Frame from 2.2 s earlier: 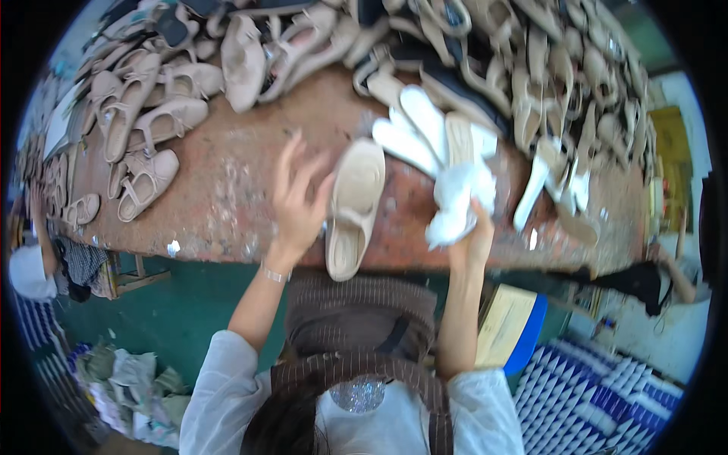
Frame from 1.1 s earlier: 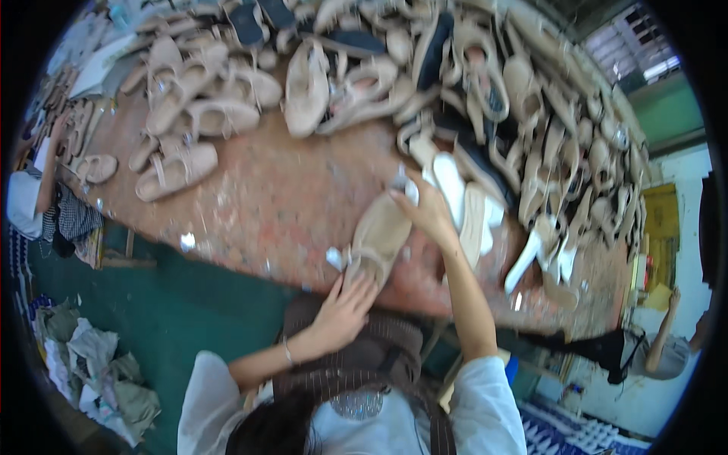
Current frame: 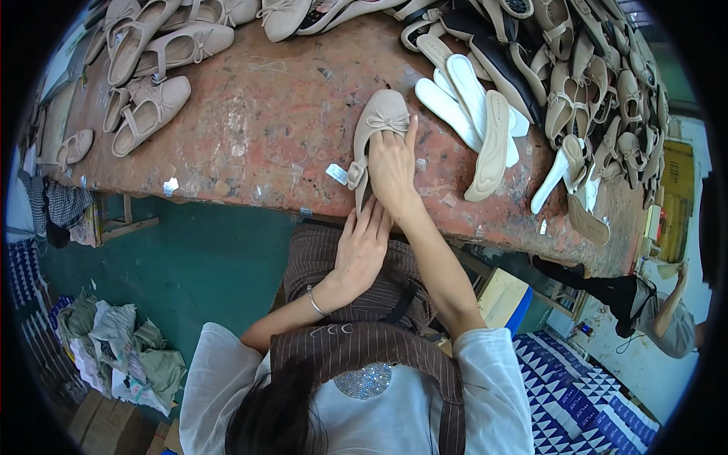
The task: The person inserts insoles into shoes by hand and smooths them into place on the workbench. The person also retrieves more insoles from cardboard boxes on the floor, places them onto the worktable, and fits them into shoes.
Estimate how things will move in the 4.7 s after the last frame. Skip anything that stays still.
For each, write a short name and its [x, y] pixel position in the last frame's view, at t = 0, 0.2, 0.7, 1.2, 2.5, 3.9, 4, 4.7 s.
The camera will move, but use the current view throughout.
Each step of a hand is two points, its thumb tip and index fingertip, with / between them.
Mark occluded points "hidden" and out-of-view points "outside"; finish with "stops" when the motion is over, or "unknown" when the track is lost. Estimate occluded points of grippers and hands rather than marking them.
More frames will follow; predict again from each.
beige bow shoe: [378, 154] [380, 155] [370, 150] [329, 118] [108, 83] stops
beige insole with white underside: [380, 159] [382, 156] [372, 156] [335, 116] hidden hidden hidden hidden
beige bow shoe: [284, 16] [284, 16] [284, 16] [284, 16] [361, 180] [396, 176] [402, 179] [402, 164]
beige insole with white underside: [491, 146] [491, 146] [491, 146] [491, 146] [429, 196] [400, 176] [406, 179] [405, 170]
left hand: [383, 236]/[383, 212] [383, 240]/[382, 219] [375, 237]/[378, 210] [330, 188]/[324, 182] [311, 184]/[290, 163] [350, 220]/[341, 222] [363, 227]/[351, 228] [391, 251]/[394, 223]
right hand: [382, 157]/[378, 141] [376, 177]/[377, 143] [361, 154]/[368, 145] [433, 144]/[429, 124] [401, 204]/[388, 187] [421, 151]/[437, 115] [421, 145]/[440, 112] [404, 184]/[408, 153]

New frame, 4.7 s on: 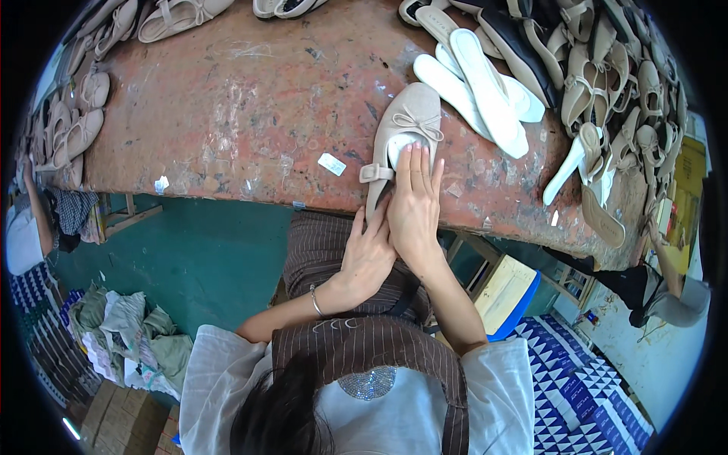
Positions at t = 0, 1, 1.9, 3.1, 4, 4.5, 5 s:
beige bow shoe: [400, 150] [360, 109] [113, 84] stops
beige insole with white underside: [403, 159] [356, 110] [123, 85] stops
beige bow shoe: outside outside [360, 162] [342, 161] [389, 161] [399, 143] [397, 143]
beige insole with white underside: [487, 91] [495, 74] [487, 146] [359, 167] [391, 173] [400, 158] [402, 148]
left hand: [391, 242]/[394, 213] [338, 183]/[329, 181] [309, 199]/[323, 188] [300, 150]/[291, 141] [375, 226]/[368, 221] [386, 234]/[388, 202] [387, 234]/[388, 209]
right hand: [403, 173]/[407, 138] [468, 110]/[473, 94] [472, 167]/[505, 123] [340, 179]/[327, 162] [401, 150]/[420, 129] [405, 173]/[397, 137] [393, 176]/[396, 137]

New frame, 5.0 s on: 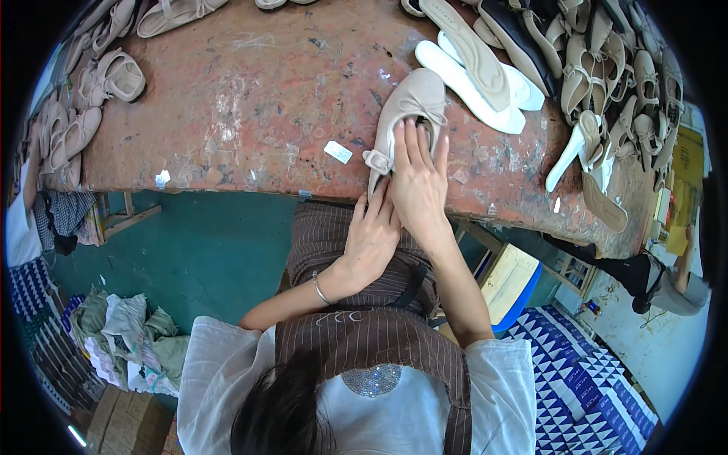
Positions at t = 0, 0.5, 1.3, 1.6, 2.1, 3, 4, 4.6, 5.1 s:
beige bow shoe: [405, 131] [403, 126] [264, 39] [136, 27] [118, 27] [134, 48] stops
beige insole with white underside: [411, 136] [357, 96] [261, 43] [138, 49] hidden hidden hidden hidden hidden
beige insole with white underside: [470, 51] [470, 51] [472, 50] [456, 58] [492, 89] [544, 114] [580, 174] [522, 154] [463, 94]
beige insole with white underside: [466, 89] [466, 89] [466, 89] [466, 89] [466, 89] [487, 125] [413, 54] [495, 98] [495, 98]
beige insole with white underside: [520, 88] [520, 88] [520, 88] [520, 88] [520, 88] [526, 147] [576, 194] [540, 183] [491, 188]
beige bow shoe: [182, 14] [182, 14] [182, 14] [182, 14] [158, 39] [165, 64] stops
beige shoe with black sole: outside outside outside outside [214, 6] stops
left hand: [394, 223]/[396, 198] [395, 218]/[397, 194] [274, 111]/[266, 106] outside [156, 41]/[152, 27] [509, 126]/[503, 101] [407, 18]/[390, 22] [523, 139]/[515, 134] outside
right hand: [400, 164]/[404, 126] [405, 139]/[408, 120] [470, 60]/[483, 37] [454, 76]/[475, 53] [495, 94]/[505, 82] [565, 110]/[558, 109] [621, 209]/[624, 180] [576, 170]/[574, 152] [515, 164]/[480, 138]

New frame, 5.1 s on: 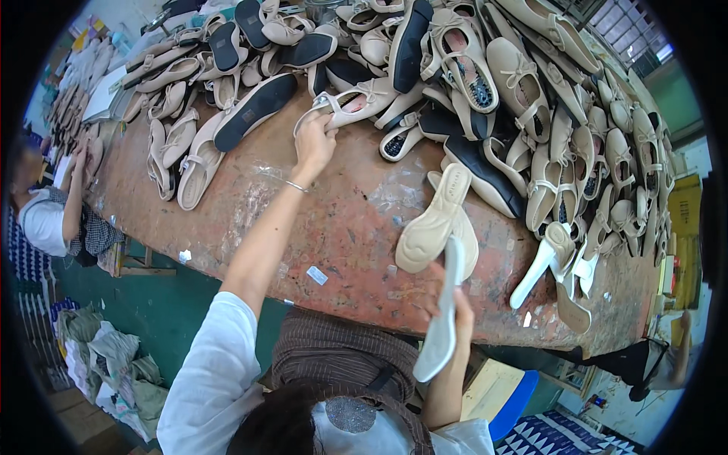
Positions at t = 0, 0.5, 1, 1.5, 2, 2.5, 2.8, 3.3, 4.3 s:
beige insole with white underside: [444, 309] [384, 302] [319, 278] [318, 272] [327, 278] [341, 302] [356, 272] hidden hidden
beige bow shoe: [347, 106] [330, 275] [324, 273] [325, 272] [335, 274] [364, 266] [365, 265] [372, 259] [211, 108]
left hand: [329, 129]/[320, 118] [294, 290]/[302, 279] [301, 273]/[288, 250] [297, 262]/[292, 253] [294, 270]/[293, 270] [360, 343]/[362, 314] [357, 341]/[361, 317] [363, 338]/[365, 314] [220, 169]/[205, 157]
right hand: [463, 288]/[440, 267] [396, 311]/[390, 289] [327, 286]/[320, 277] [325, 290]/[311, 275] [351, 287]/[345, 273] [362, 316]/[363, 309] [362, 280]/[365, 259] [368, 276]/[373, 258] [430, 224]/[460, 202]

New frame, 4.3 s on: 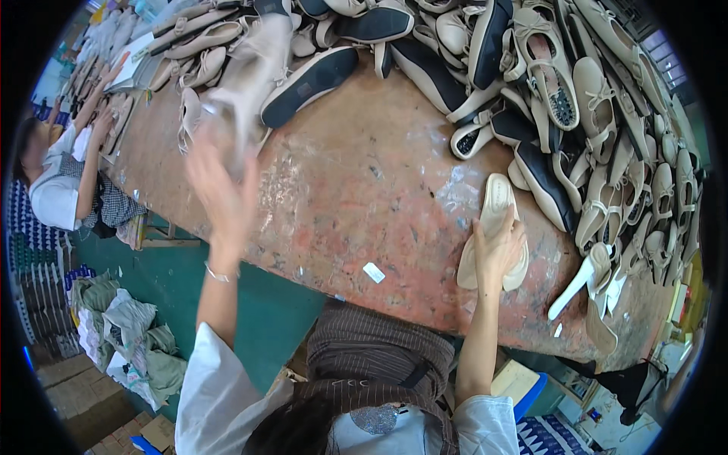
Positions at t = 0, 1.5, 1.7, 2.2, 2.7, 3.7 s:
beige insole with white underside: [487, 231] [482, 295] [486, 306] [453, 302] [390, 301] [384, 291]
beige bow shoe: [250, 82] [209, 27] [209, 27] [209, 27] hidden hidden
beige bow shoe: [474, 134] [469, 130] [466, 154] [375, 285] stops
left hand: [265, 156]/[245, 142] [451, 125]/[443, 121] [424, 157]/[423, 154] [336, 258]/[319, 243] [348, 294]/[317, 247] [333, 257]/[330, 253]
right hand: [483, 224]/[515, 206] [513, 274]/[482, 256] [517, 286]/[487, 266] [454, 315]/[460, 290] [374, 305]/[370, 293] [363, 301]/[343, 278]

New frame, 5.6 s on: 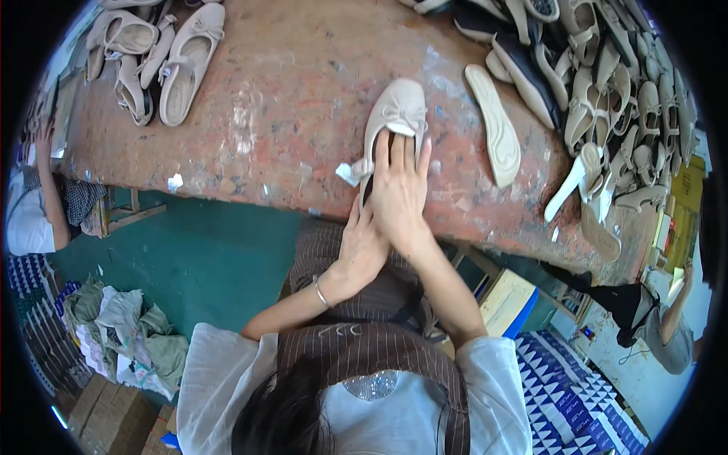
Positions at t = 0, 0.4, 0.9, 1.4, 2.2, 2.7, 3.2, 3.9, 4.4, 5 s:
beige insole with white underside: [495, 124] [495, 124] [489, 114] [521, 204] [397, 190] [381, 181] [377, 177] [410, 180] hidden hidden
beige bow shoe: [390, 141] [382, 138] [140, 1] [125, 28] stops
beige bow shoe: outside outside outside outside [375, 177] [370, 174] [374, 175] [405, 152] [402, 148] [397, 142]
left hand: [388, 233]/[390, 207] [391, 228]/[385, 201] [170, 31]/[159, 13] outside [322, 177]/[297, 150] [323, 169]/[308, 154] [310, 155]/[311, 158] [397, 245]/[400, 212] [390, 239]/[396, 211] [386, 217]/[391, 196]
right hand: [379, 156]/[390, 130] [380, 148]/[383, 146] [473, 138]/[503, 116] [521, 206]/[518, 173] [384, 196]/[376, 185] [359, 190]/[353, 183] [375, 198]/[364, 175] [406, 199]/[406, 169] [398, 166]/[405, 141] [392, 154]/[386, 149]

